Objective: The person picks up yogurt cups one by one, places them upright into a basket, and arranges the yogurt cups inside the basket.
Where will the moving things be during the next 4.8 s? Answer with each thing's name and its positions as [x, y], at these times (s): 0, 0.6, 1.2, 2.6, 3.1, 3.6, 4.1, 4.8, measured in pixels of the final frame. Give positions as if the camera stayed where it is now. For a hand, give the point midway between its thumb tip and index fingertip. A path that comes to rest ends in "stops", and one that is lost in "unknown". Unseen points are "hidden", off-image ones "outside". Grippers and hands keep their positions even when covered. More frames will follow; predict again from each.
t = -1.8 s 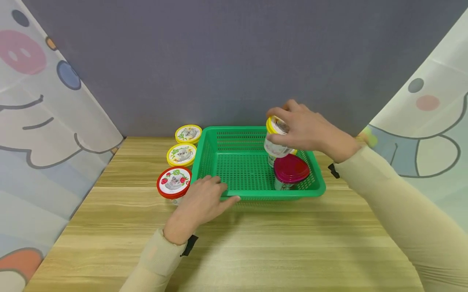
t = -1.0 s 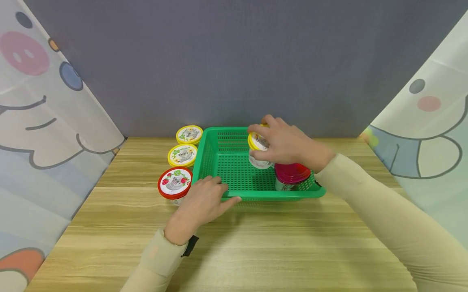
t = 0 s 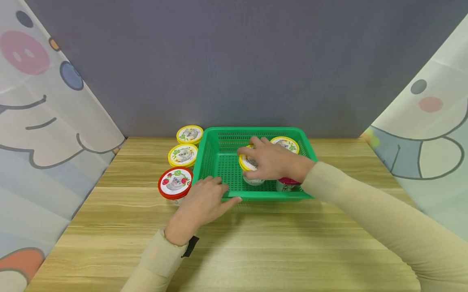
yogurt cup with yellow lid: [254, 165] [255, 172] [256, 176] stops
right hand: [240, 165] [240, 174] [240, 181] [240, 181] [238, 173] [251, 172] [270, 175] [292, 186]

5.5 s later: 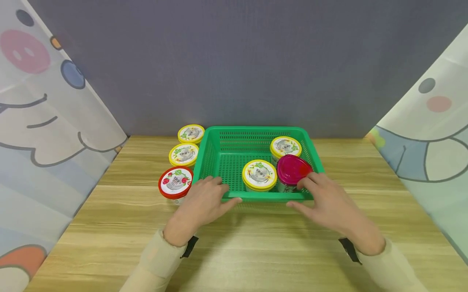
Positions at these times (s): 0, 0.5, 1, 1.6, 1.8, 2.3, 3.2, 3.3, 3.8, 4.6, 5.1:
left hand: [230, 205] [231, 204] [230, 204] [229, 205] [230, 204] [236, 189] [212, 183] [207, 182] [192, 180] [189, 180] [188, 182]

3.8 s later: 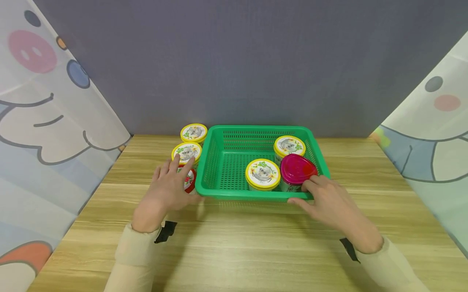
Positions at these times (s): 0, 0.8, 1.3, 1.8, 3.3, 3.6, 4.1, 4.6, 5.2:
yogurt cup with red-rimmed lid: [180, 184] [181, 185] [182, 186] [182, 186] [178, 184] [174, 178] [182, 161] [197, 149] [214, 139]
left hand: [194, 179] [191, 179] [190, 181] [191, 182] [184, 180] [180, 172] [186, 153] [203, 141] [223, 132]

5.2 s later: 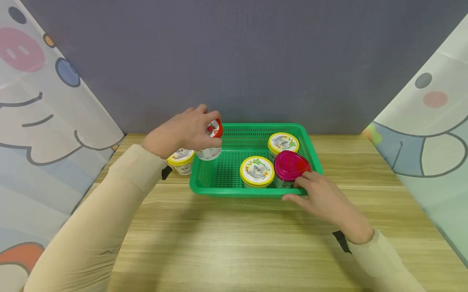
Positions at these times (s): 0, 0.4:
yogurt cup with red-rimmed lid: [208, 138] [221, 135]
left hand: [216, 130] [232, 127]

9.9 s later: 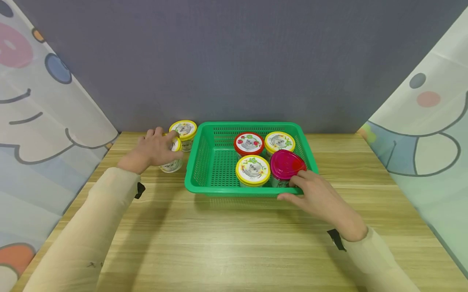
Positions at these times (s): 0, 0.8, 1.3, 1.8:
yogurt cup with yellow lid: [169, 153] [173, 141] [181, 133] [191, 128]
left hand: [175, 143] [182, 129] [189, 121] [200, 116]

